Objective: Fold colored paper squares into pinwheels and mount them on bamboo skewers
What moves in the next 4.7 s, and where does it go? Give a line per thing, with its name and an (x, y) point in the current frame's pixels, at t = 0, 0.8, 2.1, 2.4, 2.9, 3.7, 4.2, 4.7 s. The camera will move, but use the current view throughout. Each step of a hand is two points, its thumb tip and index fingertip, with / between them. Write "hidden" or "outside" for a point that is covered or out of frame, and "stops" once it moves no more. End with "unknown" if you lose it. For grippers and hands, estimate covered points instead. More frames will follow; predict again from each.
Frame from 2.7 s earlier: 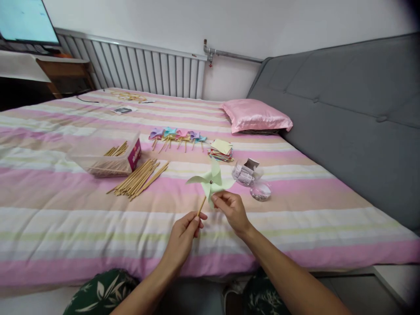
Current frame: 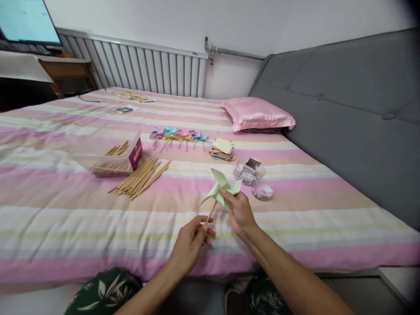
left hand: (210, 224)/(214, 222) (205, 222)/(209, 223) (203, 220)/(208, 220) (204, 221)/(209, 221) (202, 218)/(207, 217) (204, 221)/(209, 220) stops
right hand: (221, 189)/(221, 188) (238, 179)/(235, 172) (230, 184)/(231, 176) (229, 187)/(231, 178) (223, 191)/(224, 183) (222, 192)/(221, 187) (222, 191)/(221, 188) (227, 187)/(225, 182)

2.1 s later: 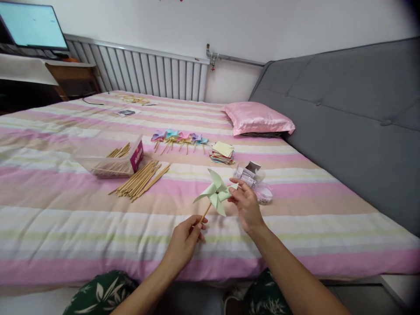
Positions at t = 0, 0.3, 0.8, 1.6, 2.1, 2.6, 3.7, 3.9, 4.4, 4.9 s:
right hand: (230, 188)/(231, 180) (228, 190)/(231, 181) (222, 194)/(224, 186) (222, 195)/(221, 190) (222, 194)/(221, 191) (227, 190)/(225, 185) (228, 189)/(228, 186) (231, 187)/(229, 183) (232, 187)/(233, 179) (231, 187)/(239, 174)

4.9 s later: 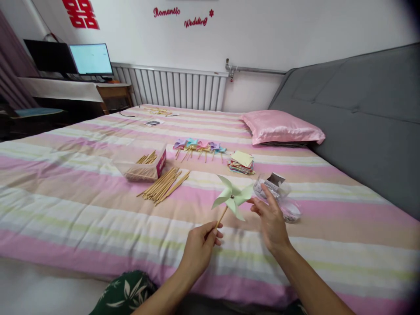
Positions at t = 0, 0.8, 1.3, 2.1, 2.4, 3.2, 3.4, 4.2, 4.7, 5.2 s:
light green paper pinwheel on a bamboo skewer: (232, 198) (230, 197) (226, 194) (223, 194) (223, 194) (232, 198) (236, 200) (232, 194) (235, 197) (234, 196)
left hand: (218, 229)/(223, 227) (215, 229)/(222, 226) (213, 226)/(220, 224) (210, 226)/(217, 224) (210, 224)/(216, 223) (217, 228)/(222, 228) (219, 229)/(224, 229) stops
right hand: (255, 197)/(263, 184) (254, 196)/(262, 184) (251, 198)/(258, 187) (246, 200)/(251, 189) (244, 200)/(248, 190) (254, 194)/(250, 188) (258, 192)/(255, 190) (236, 208)/(238, 209) (256, 195)/(250, 188) (248, 201)/(248, 200)

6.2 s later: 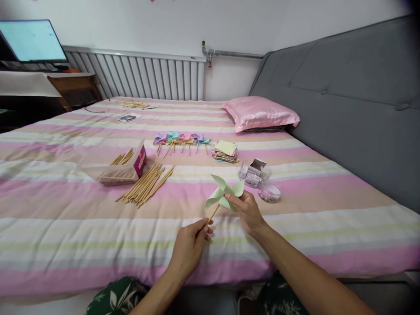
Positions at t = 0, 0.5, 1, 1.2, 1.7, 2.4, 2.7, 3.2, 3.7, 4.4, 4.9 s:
light green paper pinwheel on a bamboo skewer: (224, 195) (224, 196) (223, 197) (223, 196) (209, 185) (211, 188) (219, 181) (225, 178) (219, 177) (213, 173) (213, 173)
left hand: (208, 226)/(214, 223) (208, 227)/(214, 223) (207, 227)/(214, 223) (208, 227)/(214, 223) (204, 220)/(207, 216) (210, 223)/(212, 217) (212, 227)/(214, 223) (206, 228)/(208, 230) (206, 227)/(207, 232) stops
right hand: (225, 194)/(224, 193) (225, 194)/(225, 192) (225, 195)/(225, 194) (225, 194)/(224, 193) (234, 187)/(226, 186) (205, 212)/(203, 216) (211, 203)/(208, 205) (215, 198)/(212, 200) (210, 204)/(206, 205) (203, 215)/(201, 213) (203, 215)/(201, 212)

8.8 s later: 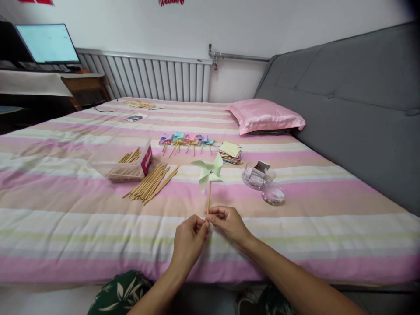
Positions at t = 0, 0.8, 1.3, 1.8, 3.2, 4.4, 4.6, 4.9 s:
light green paper pinwheel on a bamboo skewer: (210, 172) (212, 173) (212, 173) (214, 173) (218, 176) (221, 181) stops
right hand: (206, 217)/(205, 214) (206, 218)/(208, 218) (206, 218)/(208, 218) (206, 218)/(208, 219) (211, 209)/(210, 215) (222, 202)/(232, 181) (217, 207)/(227, 185) (213, 212)/(222, 190)

